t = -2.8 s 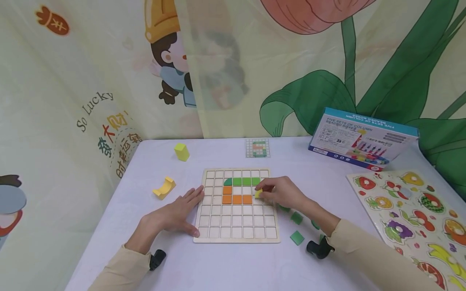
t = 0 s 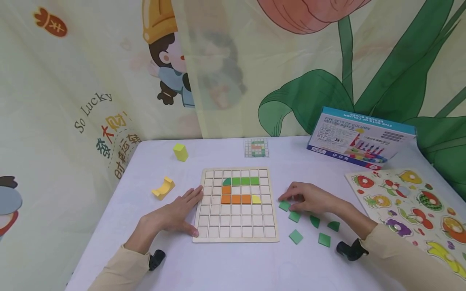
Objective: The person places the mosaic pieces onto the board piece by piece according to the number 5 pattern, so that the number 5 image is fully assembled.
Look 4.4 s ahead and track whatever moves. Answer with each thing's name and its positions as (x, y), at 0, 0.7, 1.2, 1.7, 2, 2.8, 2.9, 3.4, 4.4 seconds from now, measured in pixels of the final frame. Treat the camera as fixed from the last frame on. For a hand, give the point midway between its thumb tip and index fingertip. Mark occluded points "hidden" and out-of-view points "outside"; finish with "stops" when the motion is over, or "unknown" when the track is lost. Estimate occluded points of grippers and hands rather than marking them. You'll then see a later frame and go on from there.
green square tile: (284, 206) (284, 205) (267, 204) (257, 208) stops
green square tile: (294, 217) (294, 217) (294, 217) (294, 217) (294, 217) (294, 217) (294, 217) (291, 214) (257, 219)
right hand: (284, 206) (283, 205) (267, 205) (257, 210) (257, 210) (287, 213) (289, 216) (290, 216) (258, 222)

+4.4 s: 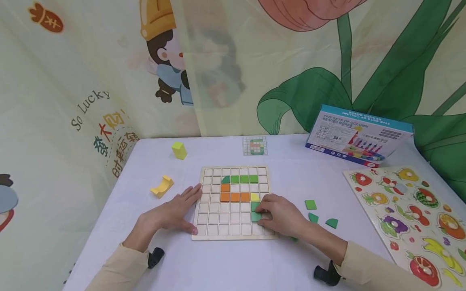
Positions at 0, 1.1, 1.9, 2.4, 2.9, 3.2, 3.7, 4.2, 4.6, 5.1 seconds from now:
dark green quarter-circle tile: (313, 217) hidden (311, 216) (279, 214) (258, 228) stops
right hand: (257, 220) (290, 213) (312, 220) (280, 216) (258, 228) (256, 229) (256, 231) (260, 230) (279, 211) (313, 229)

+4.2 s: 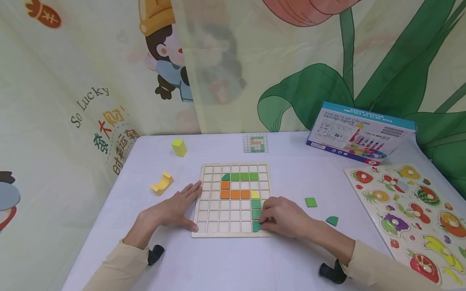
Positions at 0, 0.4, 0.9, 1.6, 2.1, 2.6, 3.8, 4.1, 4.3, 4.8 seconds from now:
green square tile: (323, 234) (323, 234) (323, 234) (321, 231) (287, 217) (248, 223) (246, 226) stops
right hand: (260, 228) (280, 209) (314, 227) (317, 236) (285, 221) (247, 227) (254, 223) (276, 221) (289, 231) (291, 234)

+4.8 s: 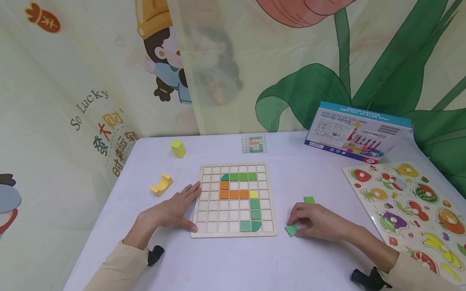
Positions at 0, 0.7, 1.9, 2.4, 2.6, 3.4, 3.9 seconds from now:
green square tile: (291, 230) (255, 218) (234, 226) stops
dark green quarter-circle tile: (332, 220) (332, 220) (332, 220) (332, 220) (332, 220) (332, 219) (303, 196)
right hand: (290, 233) (254, 222) (235, 229) (285, 209) (311, 211) (326, 220) (296, 203)

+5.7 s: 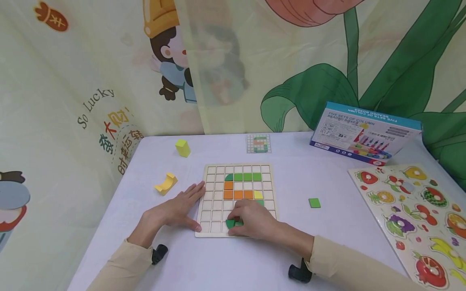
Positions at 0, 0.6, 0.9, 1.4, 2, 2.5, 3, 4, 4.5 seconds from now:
lime green square tile: (315, 203) (315, 203) (315, 203) (315, 203) (315, 203) (315, 203) (314, 201) (240, 209) (228, 212)
right hand: (228, 230) (226, 231) (227, 231) (228, 231) (255, 211) (304, 201) (310, 204) (237, 214) (224, 217)

